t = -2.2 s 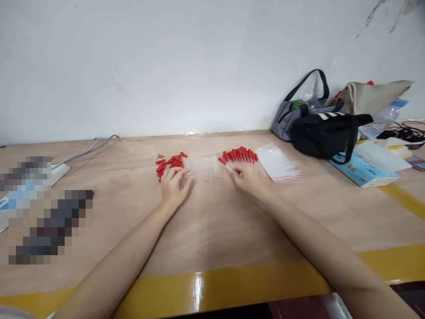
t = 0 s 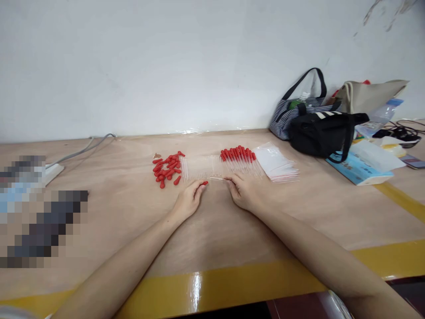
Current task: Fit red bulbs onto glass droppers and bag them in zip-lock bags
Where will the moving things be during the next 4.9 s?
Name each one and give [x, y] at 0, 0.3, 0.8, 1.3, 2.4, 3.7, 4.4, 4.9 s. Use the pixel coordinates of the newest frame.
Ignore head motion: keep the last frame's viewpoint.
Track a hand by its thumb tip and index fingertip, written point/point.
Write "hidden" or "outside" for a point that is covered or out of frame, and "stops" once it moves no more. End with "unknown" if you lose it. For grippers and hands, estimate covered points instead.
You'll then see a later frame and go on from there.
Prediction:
red rubber bulb: [204, 183] [202, 184] [201, 184] [205, 192] [206, 182] hidden hidden hidden
glass dropper tube: [218, 179] [214, 183] [213, 184] [215, 190] [217, 185] hidden hidden hidden
left hand: [203, 185]/[208, 183] [204, 186]/[208, 185] [204, 187]/[206, 185] [207, 194]/[208, 192] [203, 188]/[205, 177] [177, 175]/[178, 165] [208, 190]/[205, 188] [208, 192]/[208, 190]
right hand: [229, 182]/[222, 180] [224, 186]/[219, 184] [223, 188]/[218, 186] [225, 189]/[220, 189] [223, 186]/[225, 188] [222, 164]/[224, 167] [226, 189]/[221, 185] [225, 192]/[219, 192]

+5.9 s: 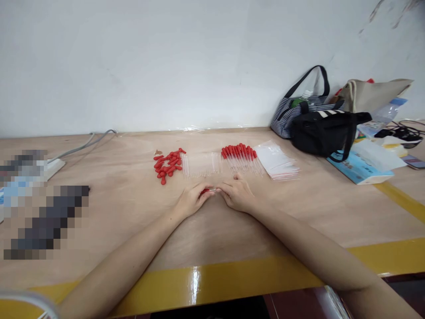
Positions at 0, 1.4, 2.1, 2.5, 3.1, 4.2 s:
red rubber bulb: [206, 191] [211, 167] hidden hidden hidden hidden
glass dropper tube: [216, 190] [221, 175] hidden hidden hidden hidden
left hand: [212, 193]/[213, 188] [199, 181]/[195, 169] [192, 179]/[190, 176] [178, 171]/[177, 168] [179, 167]/[180, 167] [208, 183]/[200, 182]
right hand: [219, 188]/[218, 190] [226, 177]/[228, 182] [237, 156]/[240, 159] [224, 159]/[226, 163] [226, 161]/[228, 164] [226, 186]/[220, 183]

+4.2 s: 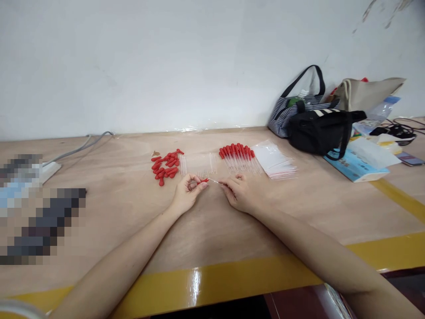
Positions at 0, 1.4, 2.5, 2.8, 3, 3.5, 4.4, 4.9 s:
red rubber bulb: hidden hidden hidden hidden hidden hidden [163, 167] [205, 185]
glass dropper tube: hidden hidden hidden hidden hidden [234, 173] [234, 173] [220, 183]
left hand: [206, 184]/[199, 183] [206, 188]/[205, 176] [205, 189]/[205, 187] [179, 170]/[177, 168] [177, 171]/[175, 166] [176, 167]/[175, 164] [171, 165]/[166, 159] [209, 188]/[203, 185]
right hand: [224, 186]/[219, 184] [225, 186]/[227, 188] [218, 163]/[219, 166] [215, 164]/[216, 166] [216, 162]/[217, 166] [238, 178]/[241, 179] [236, 179]/[232, 173] [229, 186]/[225, 185]

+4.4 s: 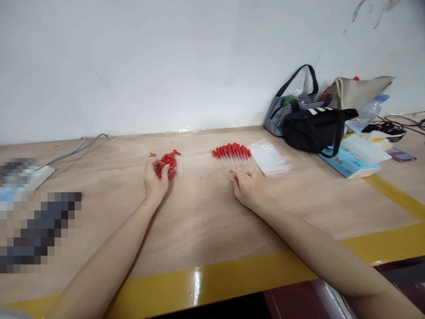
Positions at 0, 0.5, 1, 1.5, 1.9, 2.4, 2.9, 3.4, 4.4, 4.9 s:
red rubber bulb: [159, 168] [202, 185] [201, 185] [204, 192] [204, 195] [204, 193] hidden hidden hidden hidden
glass dropper tube: [231, 173] [217, 183] [214, 186] [216, 191] [216, 194] [215, 192] hidden hidden hidden hidden
red rubber bulb: hidden hidden hidden hidden hidden hidden hidden hidden [164, 174] [199, 182]
glass dropper tube: hidden hidden hidden hidden hidden hidden hidden hidden [217, 156] [214, 181]
left hand: [168, 166]/[163, 161] [206, 188]/[201, 185] [206, 187]/[206, 184] [207, 194]/[209, 192] [210, 198]/[211, 196] [207, 196]/[210, 193] [180, 172]/[178, 181] [177, 171]/[178, 175] [171, 173]/[170, 171] [199, 185]/[203, 181]
right hand: [233, 178]/[229, 172] [226, 186]/[222, 185] [221, 192]/[220, 191] [223, 191]/[219, 192] [221, 193]/[221, 197] [221, 192]/[221, 193] [221, 161]/[223, 166] [216, 159]/[221, 165] [221, 163]/[222, 164] [225, 186]/[220, 185]

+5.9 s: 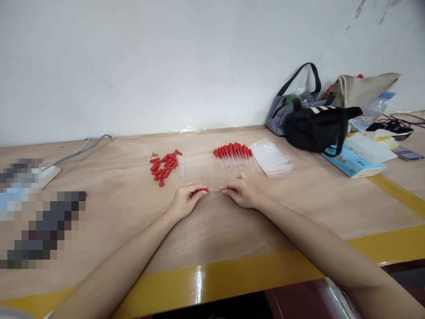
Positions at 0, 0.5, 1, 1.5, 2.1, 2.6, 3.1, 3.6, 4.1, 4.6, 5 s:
red rubber bulb: hidden hidden hidden hidden hidden hidden [163, 174] [163, 175] [190, 175] [202, 183] [204, 191]
glass dropper tube: hidden hidden hidden hidden hidden hidden hidden [242, 168] [221, 177] [214, 184] [215, 190]
left hand: [206, 191]/[208, 191] [208, 196]/[210, 195] [205, 191]/[208, 186] [194, 181]/[194, 176] [184, 175]/[182, 171] [170, 175]/[166, 172] [168, 173]/[166, 173] [167, 173]/[167, 174] [189, 179]/[192, 174] [205, 186]/[207, 184] [207, 192]/[210, 193]
right hand: [224, 191]/[221, 192] [223, 189]/[224, 194] [221, 189]/[222, 191] [225, 159]/[225, 163] [221, 160]/[225, 165] [215, 163]/[216, 166] [219, 165]/[221, 167] [244, 171]/[240, 166] [231, 182]/[224, 177] [222, 189]/[216, 187] [223, 190]/[219, 190]

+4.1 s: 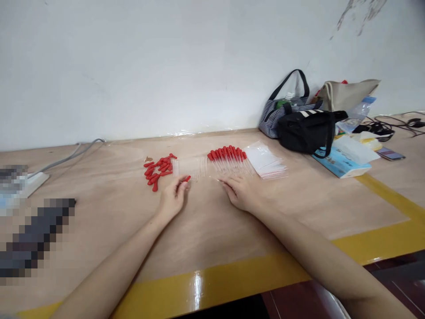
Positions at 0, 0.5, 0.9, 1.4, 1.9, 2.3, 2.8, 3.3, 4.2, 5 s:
red rubber bulb: [185, 179] [197, 187] [199, 194] [200, 198] [209, 168] hidden hidden hidden hidden hidden
glass dropper tube: [216, 180] [209, 188] [210, 193] [211, 198] [217, 176] hidden hidden hidden hidden hidden
red rubber bulb: hidden hidden hidden hidden hidden hidden [158, 178] [155, 179] [197, 188] [195, 191]
glass dropper tube: hidden hidden hidden hidden hidden hidden hidden hidden [214, 184] [209, 191]
left hand: [184, 183]/[187, 178] [199, 190]/[202, 187] [202, 196]/[205, 196] [204, 201]/[206, 200] [175, 178]/[174, 174] [170, 177]/[166, 174] [164, 178]/[162, 172] [159, 178]/[159, 174] [197, 189]/[200, 186] [199, 192]/[202, 190]
right hand: [226, 185]/[218, 180] [217, 192]/[211, 190] [218, 193]/[214, 194] [216, 196]/[213, 199] [220, 179]/[218, 181] [220, 160]/[221, 165] [211, 163]/[212, 165] [210, 168]/[208, 170] [223, 187]/[220, 188] [217, 194]/[215, 196]

